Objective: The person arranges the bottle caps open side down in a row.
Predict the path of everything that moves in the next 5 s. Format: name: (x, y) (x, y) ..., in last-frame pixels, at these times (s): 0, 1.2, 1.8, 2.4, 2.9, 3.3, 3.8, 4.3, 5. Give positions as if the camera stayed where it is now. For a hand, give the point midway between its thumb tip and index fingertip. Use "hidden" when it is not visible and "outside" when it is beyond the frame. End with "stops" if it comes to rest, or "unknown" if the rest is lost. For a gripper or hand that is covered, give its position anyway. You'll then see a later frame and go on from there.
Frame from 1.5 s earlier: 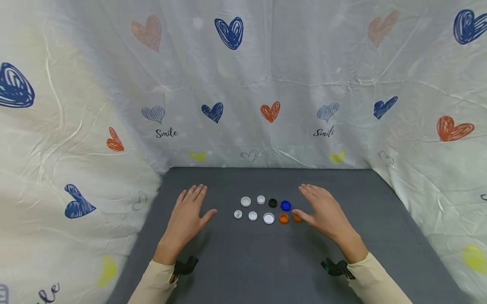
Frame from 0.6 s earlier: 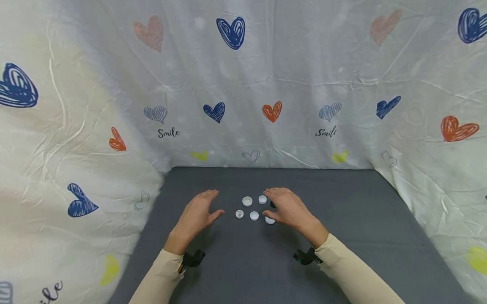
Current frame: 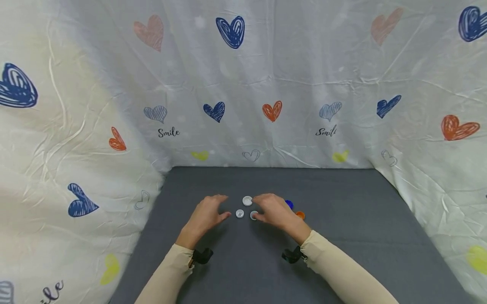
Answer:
small white bottle cap with grey logo: (240, 214) (240, 214) (239, 213) (241, 210) (242, 209) (244, 212) (246, 220) (249, 223) (246, 220)
left hand: (228, 206) (235, 212) (235, 215) (238, 212) (238, 209) (241, 213) (243, 221) stops
right hand: (250, 209) (245, 217) (243, 216) (243, 214) (242, 209) (244, 213) (247, 222) stops

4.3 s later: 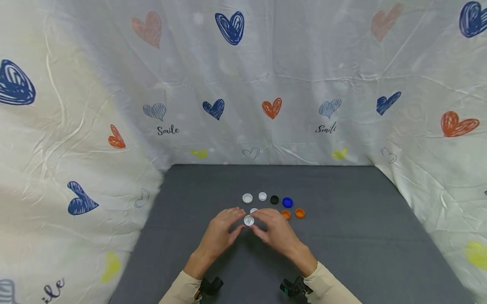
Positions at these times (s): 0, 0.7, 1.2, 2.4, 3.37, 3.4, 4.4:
small white bottle cap with grey logo: (249, 220) (246, 218) (246, 223) (233, 244) (227, 252) stops
left hand: (243, 221) (242, 219) (242, 226) (230, 245) (224, 255) (224, 255) (238, 221)
right hand: (249, 223) (249, 221) (247, 225) (233, 246) (228, 253) (228, 253) (253, 219)

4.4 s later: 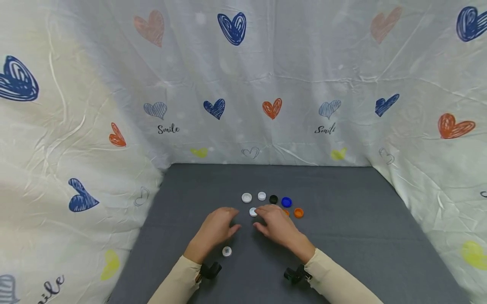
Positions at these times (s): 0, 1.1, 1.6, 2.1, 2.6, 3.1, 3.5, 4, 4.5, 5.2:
left hand: (238, 220) (246, 215) (247, 215) (247, 213) (249, 214) stops

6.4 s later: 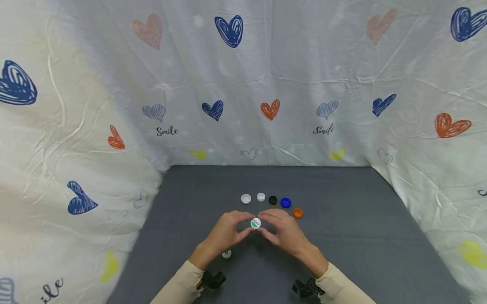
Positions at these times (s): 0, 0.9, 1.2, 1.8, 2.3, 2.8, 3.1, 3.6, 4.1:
white bottle cap with green logo: (256, 223) (241, 253) (240, 258) stops
left hand: (253, 225) (239, 256) (238, 259) (241, 243) (251, 223) (260, 217) stops
right hand: (256, 225) (242, 255) (240, 258) (248, 247) (269, 216) (271, 214) (271, 214) stops

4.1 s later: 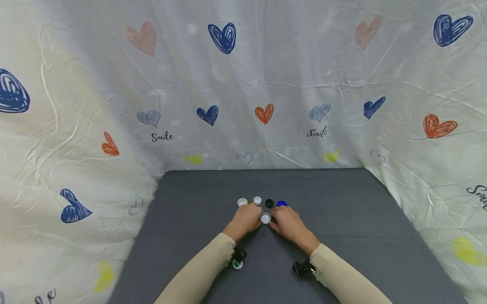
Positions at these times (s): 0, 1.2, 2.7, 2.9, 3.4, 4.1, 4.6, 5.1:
large plain white bottle cap: (266, 218) (260, 214) (259, 218) (258, 218) (256, 215) (258, 219) (261, 224) (262, 249)
left hand: (258, 220) (256, 215) (254, 219) (253, 218) (251, 216) (251, 219) (257, 226) (258, 251)
right hand: (267, 221) (263, 216) (259, 221) (260, 219) (261, 219) (259, 221) (261, 226) (262, 251)

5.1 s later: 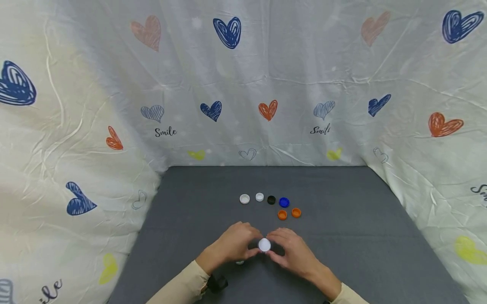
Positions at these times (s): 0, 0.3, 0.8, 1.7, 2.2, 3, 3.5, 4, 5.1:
large plain white bottle cap: (264, 245) (261, 255) (258, 261) stops
orange bottle cap: (282, 215) (282, 215) (282, 215) (282, 215) (282, 215) (283, 215) (283, 215) (283, 212) (271, 212)
left hand: (261, 247) (255, 259) (251, 263) (269, 219) (277, 215) (277, 217) (278, 216) (278, 214) (268, 215)
right hand: (264, 247) (261, 258) (258, 263) (282, 217) (287, 212) (284, 214) (284, 216) (282, 213) (271, 215)

